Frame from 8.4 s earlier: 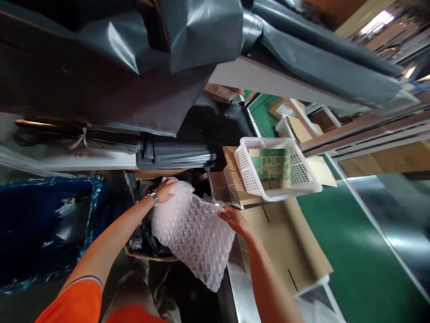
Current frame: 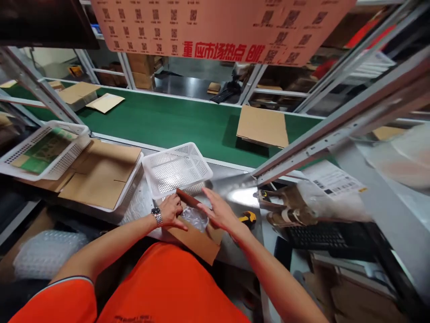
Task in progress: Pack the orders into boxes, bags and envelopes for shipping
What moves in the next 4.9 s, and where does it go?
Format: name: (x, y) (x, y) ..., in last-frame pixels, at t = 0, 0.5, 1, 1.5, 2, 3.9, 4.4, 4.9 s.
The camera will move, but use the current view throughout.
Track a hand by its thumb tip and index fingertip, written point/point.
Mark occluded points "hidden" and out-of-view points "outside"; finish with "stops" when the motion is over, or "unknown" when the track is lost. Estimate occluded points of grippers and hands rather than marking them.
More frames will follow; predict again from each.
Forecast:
small cardboard box: (195, 229) (184, 226) (185, 233) (189, 235) (189, 236) (188, 232) (182, 228) (182, 228)
yellow tape dispenser: (247, 220) (247, 220) (247, 220) (247, 220) (247, 220) hidden (202, 238) (201, 238)
left hand: (187, 226)/(178, 214) (183, 246)/(190, 222) (182, 243)/(191, 236) (184, 246)/(193, 237) (182, 238)/(192, 234) (179, 224)/(186, 219) (192, 208)/(188, 222) (169, 192)/(170, 197)
right hand: (197, 210)/(195, 196) (184, 245)/(192, 216) (187, 243)/(191, 228) (197, 237)/(193, 225) (201, 240)/(214, 232) unknown

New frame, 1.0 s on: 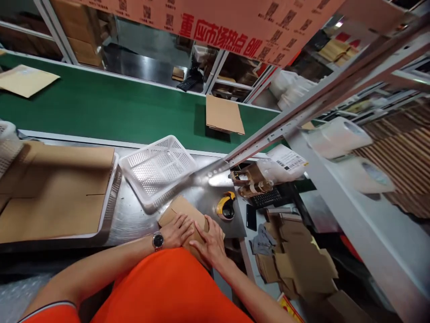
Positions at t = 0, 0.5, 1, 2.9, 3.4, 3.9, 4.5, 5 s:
yellow tape dispenser: (226, 206) (226, 206) (226, 206) hidden (206, 229) (206, 230) (200, 224) (198, 222)
left hand: (187, 239)/(194, 230) (189, 241)/(194, 229) (185, 235)/(193, 227) (185, 225)/(188, 217) (195, 206)/(193, 220) (164, 194)/(167, 200) (164, 203)/(168, 207) (167, 201)/(168, 209)
right hand: (192, 238)/(193, 223) (200, 229)/(194, 220) (203, 230)/(210, 218) unknown

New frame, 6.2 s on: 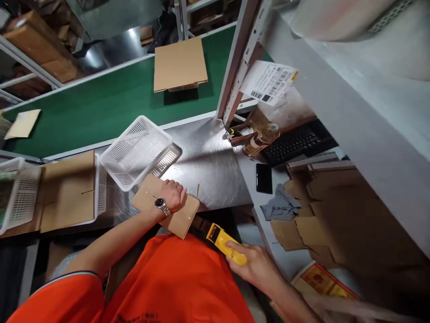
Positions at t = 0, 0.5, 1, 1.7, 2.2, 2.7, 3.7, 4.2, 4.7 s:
small cardboard box: (166, 205) (164, 206) (175, 203) (165, 205) (165, 205) (173, 210) (201, 182) (217, 167) (215, 163)
yellow tape dispenser: (225, 244) (220, 222) (238, 229) (172, 250) (199, 258) (209, 260) (233, 205) (241, 185) (221, 216)
left hand: (185, 189)/(181, 193) (184, 187)/(181, 192) (164, 222)/(172, 191) (160, 219)/(170, 226) unknown
right hand: (228, 256)/(221, 244) (219, 228)/(217, 220) (239, 234)/(241, 221) (170, 267)/(176, 253) (195, 272)/(199, 258) (210, 278)/(211, 262) unknown

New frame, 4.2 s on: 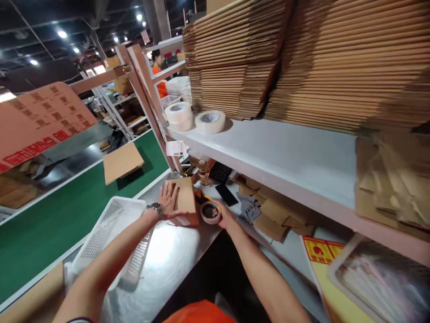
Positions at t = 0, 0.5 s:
yellow tape dispenser: (208, 208) (211, 244)
left hand: (188, 212)/(178, 187) (191, 200)/(186, 193)
right hand: (211, 200)/(212, 204) (214, 234)/(212, 239)

